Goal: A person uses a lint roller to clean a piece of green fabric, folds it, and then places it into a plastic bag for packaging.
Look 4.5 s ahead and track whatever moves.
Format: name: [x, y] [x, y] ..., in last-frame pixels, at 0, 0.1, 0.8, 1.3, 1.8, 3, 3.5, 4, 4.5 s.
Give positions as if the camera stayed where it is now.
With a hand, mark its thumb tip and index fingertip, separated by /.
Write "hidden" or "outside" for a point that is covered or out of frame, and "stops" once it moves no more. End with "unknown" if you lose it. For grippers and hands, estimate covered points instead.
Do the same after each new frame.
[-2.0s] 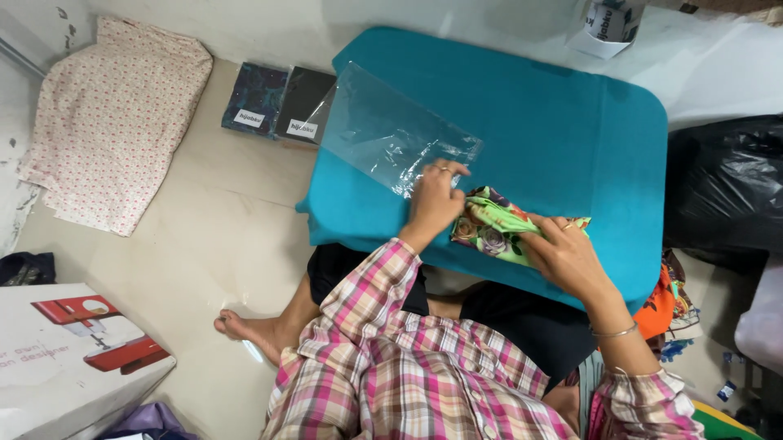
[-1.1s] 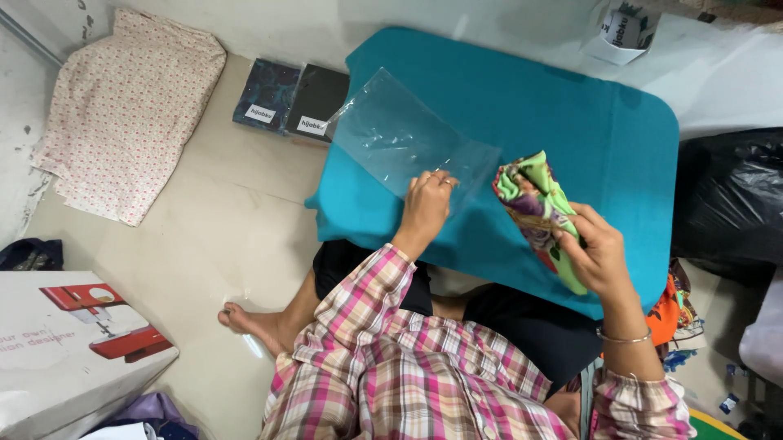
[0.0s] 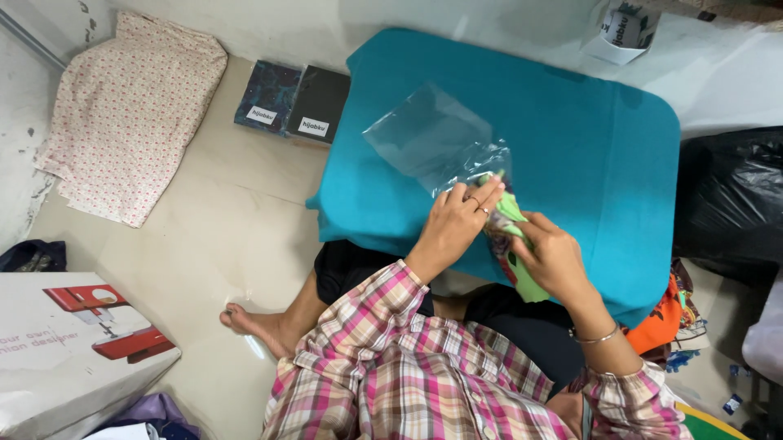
folded green floral fabric: [514, 242] [511, 244] [527, 242] [532, 252] [539, 270] [499, 226] [476, 209] stops
clear plastic bag: [438, 144] [445, 139] [446, 150] [459, 149] [448, 149] [465, 135] [449, 122] [454, 137] [461, 130]
left hand: [473, 207]/[503, 182] [479, 202]/[507, 182] [466, 239]/[502, 196] [470, 231]/[506, 193] [475, 222]/[490, 199] [493, 220]/[480, 179] [465, 178]/[459, 172] [461, 169]/[460, 171] [471, 180]/[464, 176]
right hand: [513, 241]/[511, 232] [511, 243]/[509, 233] [533, 251]/[534, 242] [539, 253]/[534, 244] [549, 268]/[542, 260] [504, 233]/[502, 227] [496, 199]/[493, 190] [471, 203]/[470, 166] [502, 220]/[516, 205]

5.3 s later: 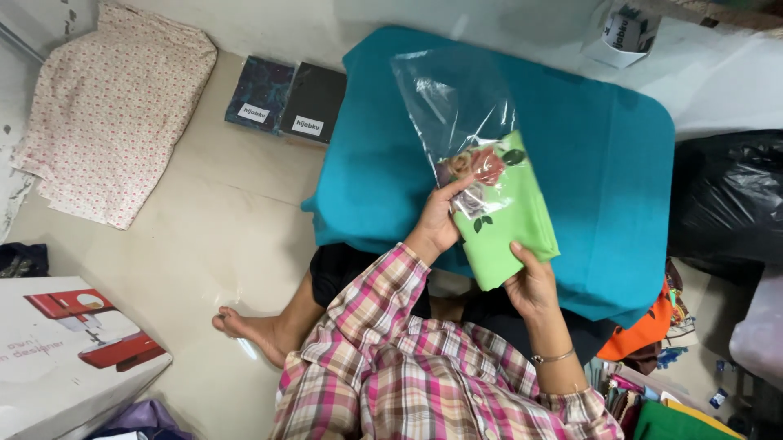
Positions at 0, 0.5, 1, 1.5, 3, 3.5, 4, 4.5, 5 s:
folded green floral fabric: [498, 209] [478, 205] [473, 197] [465, 194] [444, 163] [444, 164] [446, 167] [446, 167] [441, 157]
clear plastic bag: [459, 128] [455, 169] [460, 178] [456, 180] [452, 170] [453, 173] [452, 182] stops
left hand: [472, 177]/[474, 174] [473, 200]/[470, 196] [477, 210]/[471, 209] [477, 219]/[473, 213] [472, 253]/[463, 226] [471, 256]/[464, 237] [467, 247]/[464, 235] [471, 238]/[472, 238] [480, 240]/[479, 236]
right hand: [517, 248]/[521, 231] [508, 234]/[508, 225] [507, 216]/[509, 212] [500, 208]/[504, 203] [499, 163]/[479, 167] [492, 183]/[478, 184] [496, 236]/[488, 220] [471, 227]/[457, 200] [432, 181]/[427, 146]

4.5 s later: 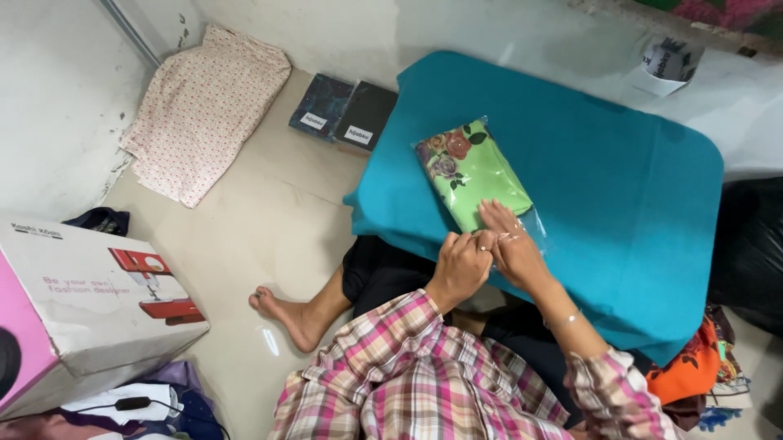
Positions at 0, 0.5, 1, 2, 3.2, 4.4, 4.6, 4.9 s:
folded green floral fabric: [473, 176] [469, 171] [467, 177] [472, 180] [495, 193] [482, 156] stops
clear plastic bag: [480, 188] [477, 188] [477, 196] [481, 199] [496, 201] [480, 179] [481, 174] [483, 167]
left hand: [487, 244]/[487, 243] [495, 245]/[494, 242] [480, 199]/[476, 190] [460, 269]/[486, 233] [464, 171]/[477, 147] [439, 259]/[456, 214] [439, 246]/[450, 212] [441, 218]/[443, 214]
right hand: [489, 235]/[477, 207] [458, 192]/[457, 160] [459, 182]/[458, 142] [549, 261]/[547, 247] [527, 232]/[533, 228] [514, 231]/[515, 228] [513, 226]/[519, 227] [519, 226]/[524, 228]

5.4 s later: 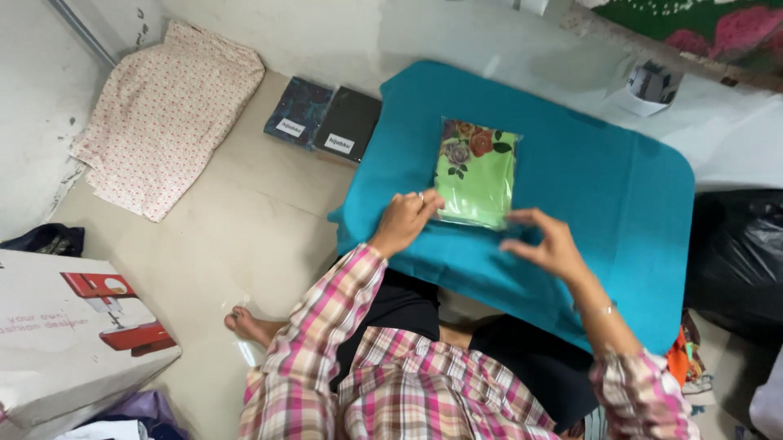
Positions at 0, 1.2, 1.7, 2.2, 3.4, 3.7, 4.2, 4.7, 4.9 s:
folded green floral fabric: [475, 175] [438, 207] stops
clear plastic bag: [475, 177] [457, 211] [454, 208] [454, 208] [454, 208] [454, 208] [450, 210] [459, 217] [464, 226]
small white label card: hidden hidden hidden hidden [643, 95] [599, 225] [567, 271] [533, 285] [509, 254]
left hand: [444, 203]/[442, 210] [447, 207]/[444, 175] [439, 195]/[427, 161] [437, 192]/[434, 159] [437, 196]/[439, 154] [517, 268]/[514, 238] [506, 277]/[518, 265] [515, 281]/[523, 271] [522, 295]/[537, 285]
right hand: [502, 246]/[508, 218] [533, 231]/[554, 213] [436, 209]/[447, 177] [538, 168]/[544, 148] [663, 116]/[672, 100] [607, 239]/[602, 224] [568, 279]/[571, 266] [533, 291]/[535, 282] [510, 270]/[510, 261]

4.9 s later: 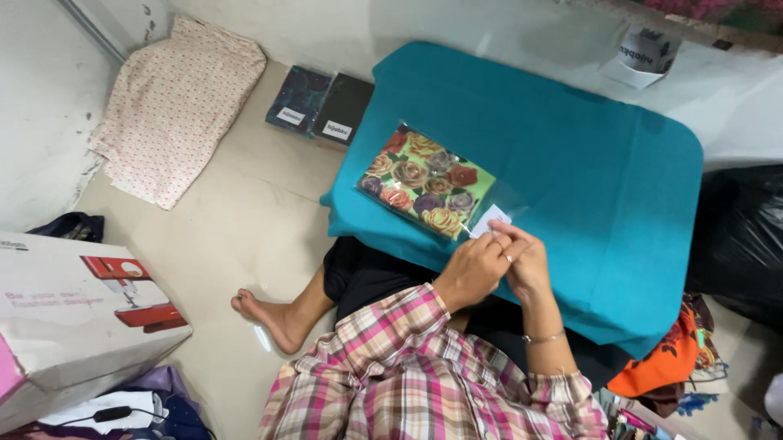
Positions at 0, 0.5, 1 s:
clear plastic bag: [442, 192] [428, 199] [425, 197]
small white label card: [492, 222] [505, 253] [521, 276]
left hand: [501, 259]/[514, 248] [481, 263]/[496, 235] [477, 262]/[479, 254]
right hand: [494, 239]/[494, 230] [510, 258]/[506, 242] [523, 282]/[523, 265]

